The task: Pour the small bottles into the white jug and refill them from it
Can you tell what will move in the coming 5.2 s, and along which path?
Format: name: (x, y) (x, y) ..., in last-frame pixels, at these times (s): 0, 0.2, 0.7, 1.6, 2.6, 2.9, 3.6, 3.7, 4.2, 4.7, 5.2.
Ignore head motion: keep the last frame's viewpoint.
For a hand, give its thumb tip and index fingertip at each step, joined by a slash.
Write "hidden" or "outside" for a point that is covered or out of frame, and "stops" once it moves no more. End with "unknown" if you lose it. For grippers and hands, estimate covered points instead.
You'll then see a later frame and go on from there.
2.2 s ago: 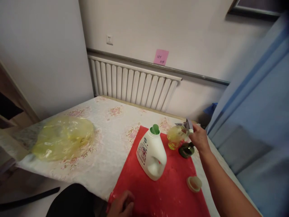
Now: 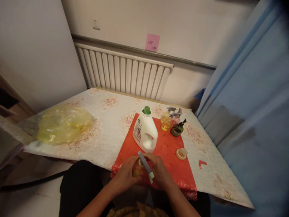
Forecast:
small clear yellow bottle: (138, 170) (137, 167) (137, 161) (137, 161) (135, 152) (135, 152) stops
grey trigger spray head with tube: (146, 166) (146, 163) (155, 152) (168, 144) (176, 134) (171, 135) (161, 137) stops
left hand: (141, 178)/(143, 157) (140, 175)/(142, 155) (138, 170)/(140, 153) (137, 169)/(140, 151) (136, 156)/(134, 143) (136, 157)/(134, 143) (135, 158)/(133, 144) (136, 158)/(133, 144) (136, 160)/(133, 145) stops
right hand: (144, 167)/(138, 159) (143, 165)/(138, 159) (145, 153)/(145, 145) (156, 145)/(157, 139) (175, 136)/(176, 136) unknown

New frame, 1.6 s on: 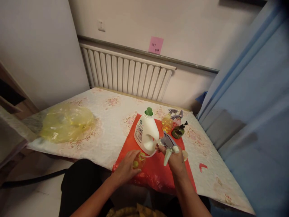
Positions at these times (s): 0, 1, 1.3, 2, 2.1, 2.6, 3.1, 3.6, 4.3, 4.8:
small clear yellow bottle: (138, 161) (137, 152) stops
grey trigger spray head with tube: (168, 145) (177, 136) (171, 137) (161, 139) stops
left hand: (138, 169)/(141, 152) (138, 157)/(135, 144) (137, 157)/(135, 143) (136, 159)/(134, 145) (137, 159)/(134, 145) (137, 160)/(134, 145) (136, 162)/(135, 146) (137, 162)/(135, 146) (136, 161)/(135, 147) (136, 160)/(136, 144)
right hand: (158, 146)/(159, 140) (176, 138)/(178, 138) unknown

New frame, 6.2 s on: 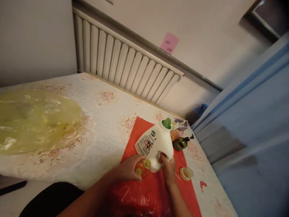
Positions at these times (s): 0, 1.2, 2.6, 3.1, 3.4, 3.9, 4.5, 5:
white detergent jug with green spout: (156, 146) (181, 150) (192, 185) (186, 183) (187, 186) (192, 188) (192, 187) (193, 185)
left hand: (139, 181)/(145, 158) (140, 175)/(144, 152) (140, 174)/(144, 152) (140, 176)/(143, 152) (140, 174)/(143, 152) stops
right hand: (161, 153)/(162, 158) (192, 152)/(195, 158) (200, 180)/(200, 180) (199, 183)/(202, 184) (197, 182)/(200, 184) (197, 180)/(198, 180) (196, 177)/(195, 175) (196, 174)/(197, 173)

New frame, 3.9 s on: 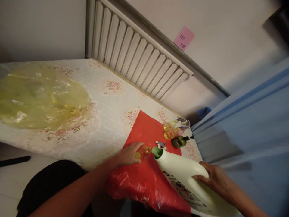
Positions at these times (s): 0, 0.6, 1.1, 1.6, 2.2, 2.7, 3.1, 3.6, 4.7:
white detergent jug with green spout: (190, 181) (190, 180) (191, 178) (192, 178) (193, 177) (194, 176) stops
right hand: (194, 174)/(194, 175) (194, 172)/(193, 170) (194, 169)/(195, 169) (194, 168)/(196, 168) (195, 166)/(196, 166) stops

